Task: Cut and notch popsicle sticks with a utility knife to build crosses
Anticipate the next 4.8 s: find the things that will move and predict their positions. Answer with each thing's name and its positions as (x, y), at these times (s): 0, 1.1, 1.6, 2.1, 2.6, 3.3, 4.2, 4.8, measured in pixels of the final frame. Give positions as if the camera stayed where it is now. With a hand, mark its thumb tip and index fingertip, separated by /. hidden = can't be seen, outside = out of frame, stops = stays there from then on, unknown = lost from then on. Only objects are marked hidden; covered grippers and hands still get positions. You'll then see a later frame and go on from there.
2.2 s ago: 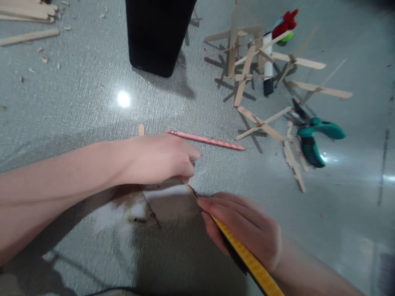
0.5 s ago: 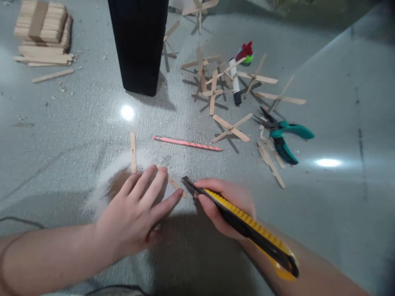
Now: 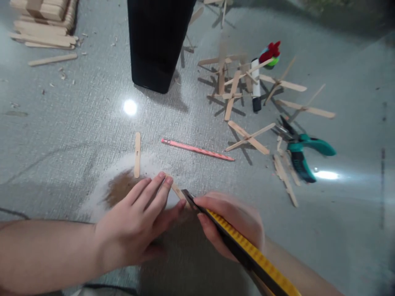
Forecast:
yellow and black utility knife: (244, 251) (226, 239) (219, 242) (219, 237) (220, 239) (219, 239) (213, 242) (223, 239)
left hand: (165, 251)/(183, 200) (166, 240)/(175, 188) (166, 241)/(174, 186) (168, 245)/(171, 187) (167, 238)/(171, 186) (165, 243)/(173, 186) (172, 243)/(172, 187) (164, 238)/(170, 188)
right hand: (205, 211)/(195, 207) (200, 209)/(187, 206) (198, 213)/(183, 209) (198, 212)/(186, 208) (202, 214)/(190, 211) (197, 212)/(184, 207) (195, 217)/(179, 204) (203, 214)/(190, 210)

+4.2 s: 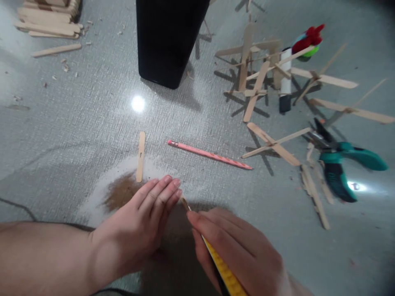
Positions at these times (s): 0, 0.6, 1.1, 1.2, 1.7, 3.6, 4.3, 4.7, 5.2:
yellow and black utility knife: (225, 273) (237, 270) (234, 267) (235, 268) (234, 267) hidden (233, 270) (222, 268) (218, 267)
left hand: (173, 255)/(177, 194) (165, 248)/(175, 194) (164, 247)/(175, 194) (164, 247)/(175, 195) (161, 255)/(176, 196) (166, 254)/(178, 193) (165, 255)/(177, 194) (170, 255)/(177, 193) (170, 260)/(178, 194)
right hand: (202, 235)/(184, 220) (212, 232)/(197, 227) (205, 228)/(192, 223) stops

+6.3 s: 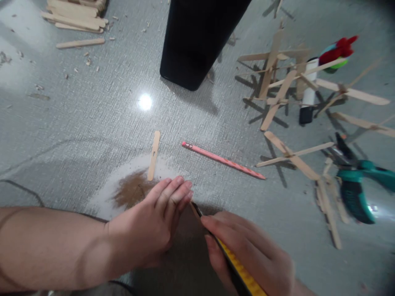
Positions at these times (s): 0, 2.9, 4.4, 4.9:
yellow and black utility knife: (241, 273) (240, 271) outside outside
wooden popsicle stick: (192, 205) (192, 206) (196, 214) (192, 212)
left hand: (172, 252)/(188, 196) (173, 253)/(187, 197) (182, 212)/(191, 197) unknown
right hand: (215, 231)/(200, 225) (215, 232)/(198, 222) (231, 239)/(217, 227) (213, 247)/(202, 250)

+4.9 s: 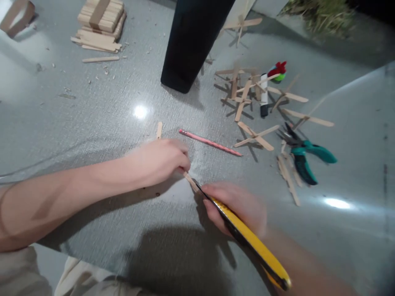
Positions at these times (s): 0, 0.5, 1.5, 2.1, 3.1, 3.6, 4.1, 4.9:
yellow and black utility knife: (246, 235) (236, 229) (223, 229) (216, 236) (193, 213) (227, 250) (243, 245) (253, 241)
wooden popsicle stick: (191, 180) (188, 181) (187, 178) (189, 180) (199, 201) (197, 191) (198, 186) (191, 182)
right hand: (208, 198)/(200, 194) (203, 196)/(192, 191) (199, 200)/(182, 192) (189, 193)/(200, 211) (191, 214)/(202, 218) (196, 209)/(198, 216) (207, 206)/(201, 205) unknown

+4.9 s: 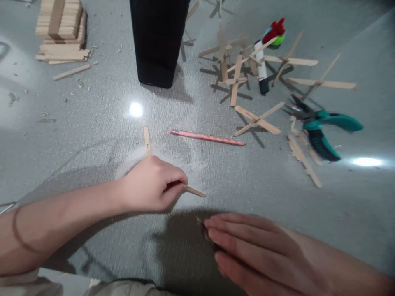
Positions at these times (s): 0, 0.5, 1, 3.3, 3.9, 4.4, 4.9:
yellow and black utility knife: (264, 257) (271, 254) (262, 246) (242, 247) (194, 214) (194, 226) (229, 224)
wooden popsicle stick: (189, 189) (192, 189) (190, 188) (190, 183) (201, 201) (200, 212) (186, 161)
left hand: (185, 186)/(184, 193) (184, 183)/(186, 186) (182, 181)/(182, 187) (185, 177)/(186, 183) (183, 194)/(188, 204) (184, 202)/(175, 216) (177, 175)/(182, 174)

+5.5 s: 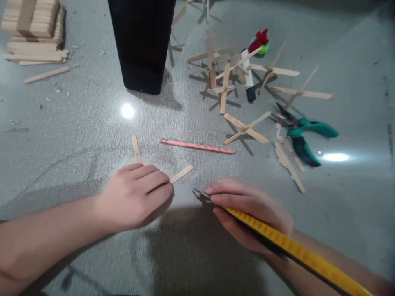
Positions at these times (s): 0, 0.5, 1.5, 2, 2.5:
yellow and black utility knife: (287, 247) (287, 244) (266, 235) (239, 234) (234, 233)
wooden popsicle stick: (175, 178) (180, 174) (176, 187) stops
left hand: (168, 192)/(171, 190) (169, 186)/(176, 181) (173, 193)/(192, 175) stops
right hand: (218, 206)/(210, 204) (216, 204)/(209, 202) (205, 203)/(200, 204) (191, 198)/(181, 195) (191, 200)/(178, 196)

